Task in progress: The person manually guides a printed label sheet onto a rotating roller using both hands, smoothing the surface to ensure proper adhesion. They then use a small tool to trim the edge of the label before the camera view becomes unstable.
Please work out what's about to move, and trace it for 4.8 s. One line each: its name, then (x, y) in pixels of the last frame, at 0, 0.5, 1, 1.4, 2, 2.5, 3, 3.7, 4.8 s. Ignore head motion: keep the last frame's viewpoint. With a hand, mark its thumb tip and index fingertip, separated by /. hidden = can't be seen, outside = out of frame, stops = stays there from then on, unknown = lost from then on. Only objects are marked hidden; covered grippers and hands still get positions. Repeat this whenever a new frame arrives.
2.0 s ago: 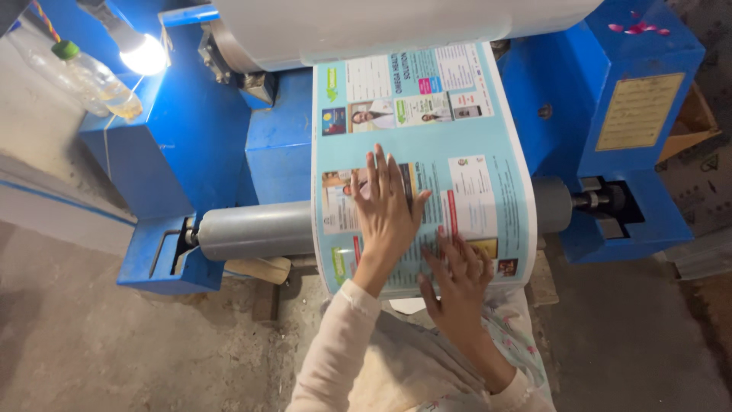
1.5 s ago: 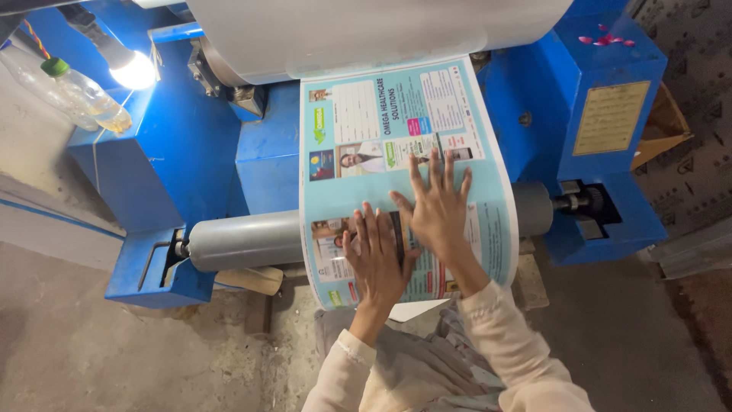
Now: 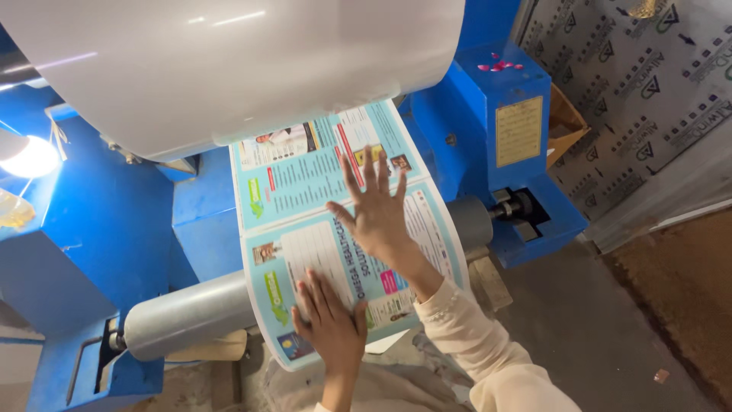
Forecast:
left hand: (361, 298)/(318, 277) (360, 290)/(329, 254) (394, 339)/(364, 297) (342, 241)/(319, 213) (321, 262)/(283, 244) (333, 309)/(295, 288) (326, 253)/(299, 231) (311, 232)/(268, 217) (310, 289)/(269, 274)
right hand: (327, 203)/(346, 154) (336, 264)/(339, 223) (369, 331)/(365, 293) (337, 247)/(329, 212) (407, 242)/(415, 207) (421, 308)/(435, 273) (355, 242)/(359, 208) (366, 219)/(381, 176) (402, 247)/(411, 210)

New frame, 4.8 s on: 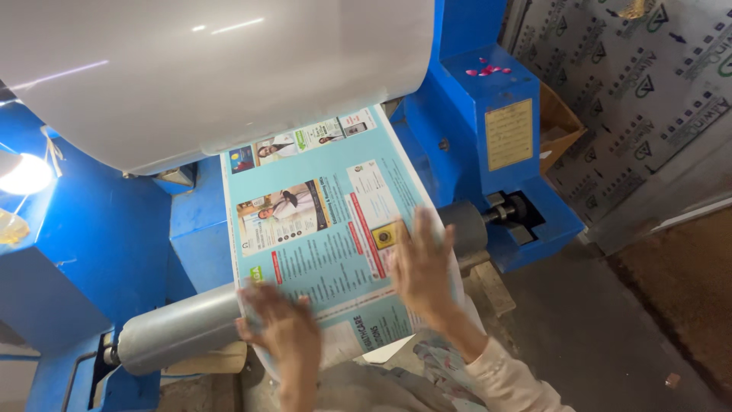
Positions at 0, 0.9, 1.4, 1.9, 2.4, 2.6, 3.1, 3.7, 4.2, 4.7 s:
left hand: (303, 297)/(262, 282) (346, 316)/(290, 272) (359, 327)/(317, 252) (376, 352)/(336, 304) (356, 334)/(296, 280) (348, 309)/(299, 224) (362, 340)/(324, 260) (385, 374)/(331, 308) (335, 325)/(298, 236) (356, 358)/(320, 284)
right hand: (394, 254)/(402, 217) (410, 287)/(420, 251) (414, 311)/(430, 269) (323, 256)/(337, 203) (350, 326)/(359, 273) (354, 346)/(361, 295) (368, 298)/(386, 242) (334, 286)/(341, 233) (346, 342)/(358, 289) (354, 324)/(360, 269)

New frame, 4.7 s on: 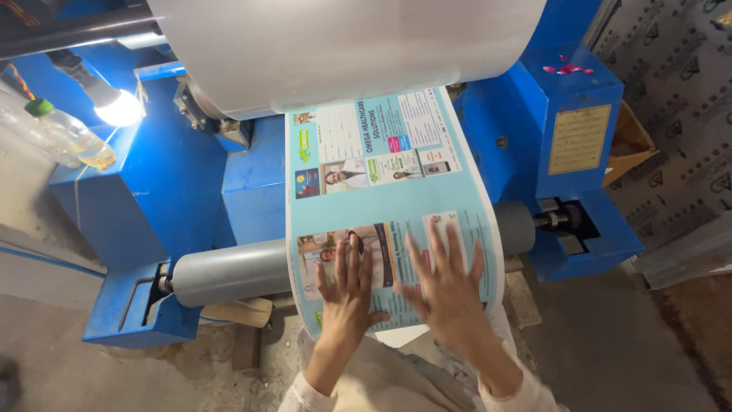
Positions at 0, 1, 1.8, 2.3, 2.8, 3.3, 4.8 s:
left hand: (387, 325)/(365, 250) (384, 191)/(333, 159) (402, 267)/(344, 233) (369, 254)/(317, 214) (383, 204)/(332, 174) (398, 259)/(345, 224) (389, 246)/(344, 218)
right hand: (397, 288)/(410, 239) (393, 289)/(407, 250) (370, 191)/(388, 144) (375, 247)/(390, 197) (387, 288)/(404, 239) (383, 198)/(402, 154) (377, 196)/(397, 152)

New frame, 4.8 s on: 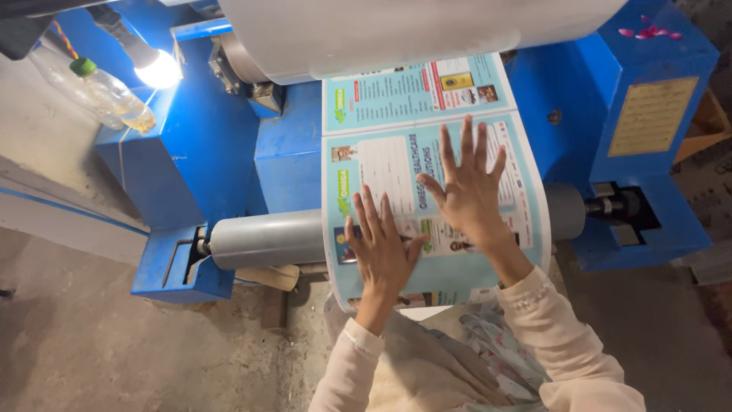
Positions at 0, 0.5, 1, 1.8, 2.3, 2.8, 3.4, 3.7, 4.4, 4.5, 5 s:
turquoise printed label sheet: (430, 185) (429, 188) (432, 188) (434, 192) (435, 198) (432, 201) (431, 185) (429, 184) (433, 192) (436, 186) (427, 190)
left hand: (427, 232)/(381, 198) (438, 247)/(400, 205) (431, 190)/(390, 149) (444, 294)/(406, 257) (484, 279)/(464, 231) (365, 225)/(334, 200) (396, 298)/(357, 275) (469, 286)/(452, 241) (378, 260)/(349, 235) (381, 268)/(348, 244) (400, 284)/(366, 254)
right hand: (419, 177)/(445, 129) (418, 229)/(437, 186) (423, 278)/(443, 237) (415, 184)/(429, 148) (503, 226)/(531, 194) (496, 282)/(524, 252) (420, 167)/(434, 125) (497, 241)/(524, 205) (394, 244)/(411, 196) (390, 207)/(410, 155) (466, 260)/(481, 218)

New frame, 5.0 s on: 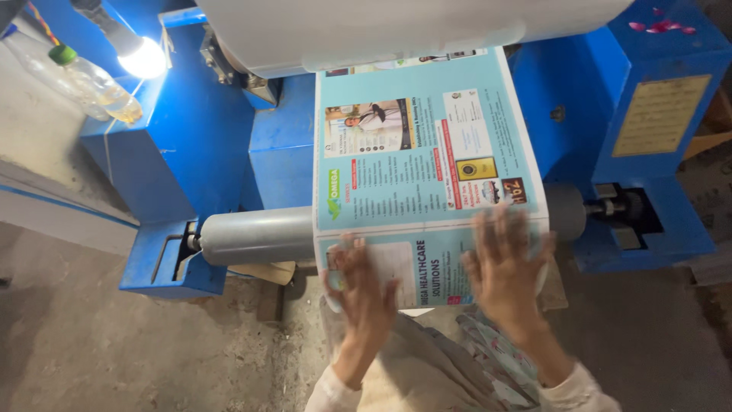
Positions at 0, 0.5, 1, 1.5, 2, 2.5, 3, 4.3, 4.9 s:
left hand: (396, 276)/(362, 245) (378, 191)/(354, 164) (412, 201)/(400, 170) (413, 231)/(405, 200) (296, 181)/(264, 172) (448, 284)/(445, 233) (384, 232)/(397, 191) (419, 228)/(392, 197) (419, 237)/(395, 201)
right hand: (465, 253)/(482, 211) (499, 182)/(510, 148) (435, 214)/(432, 178) (430, 247)/(435, 211) (574, 186)/(605, 169) (400, 248)/(422, 202) (376, 278)/(405, 234) (429, 235)/(443, 200) (419, 238)/(425, 195)

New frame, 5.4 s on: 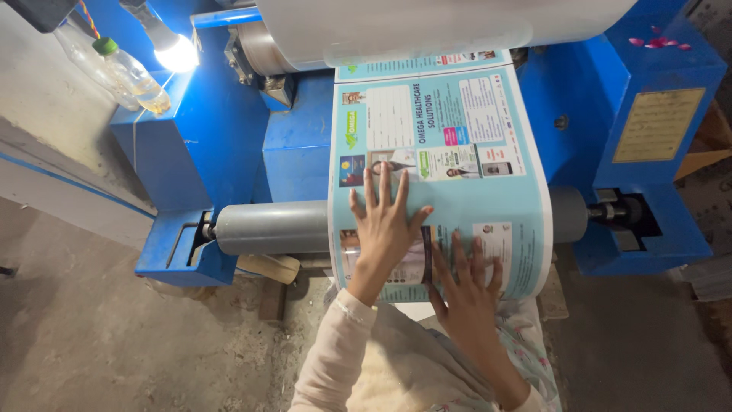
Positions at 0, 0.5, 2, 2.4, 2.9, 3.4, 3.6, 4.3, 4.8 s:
left hand: (430, 207)/(402, 170) (430, 256)/(406, 213) (436, 232)/(413, 191) (368, 202)/(340, 176) (416, 203)/(386, 170) (402, 210)/(363, 179) (424, 201)/(392, 168) (419, 200)/(391, 170) (374, 216)/(340, 192)
right hand: (426, 283)/(435, 246) (430, 207)/(446, 171) (436, 229)/(450, 190) (495, 199)/(512, 167) (433, 208)/(453, 167) (469, 203)/(504, 164) (429, 198)/(450, 157) (423, 202)/(441, 161) (492, 206)/(531, 173)

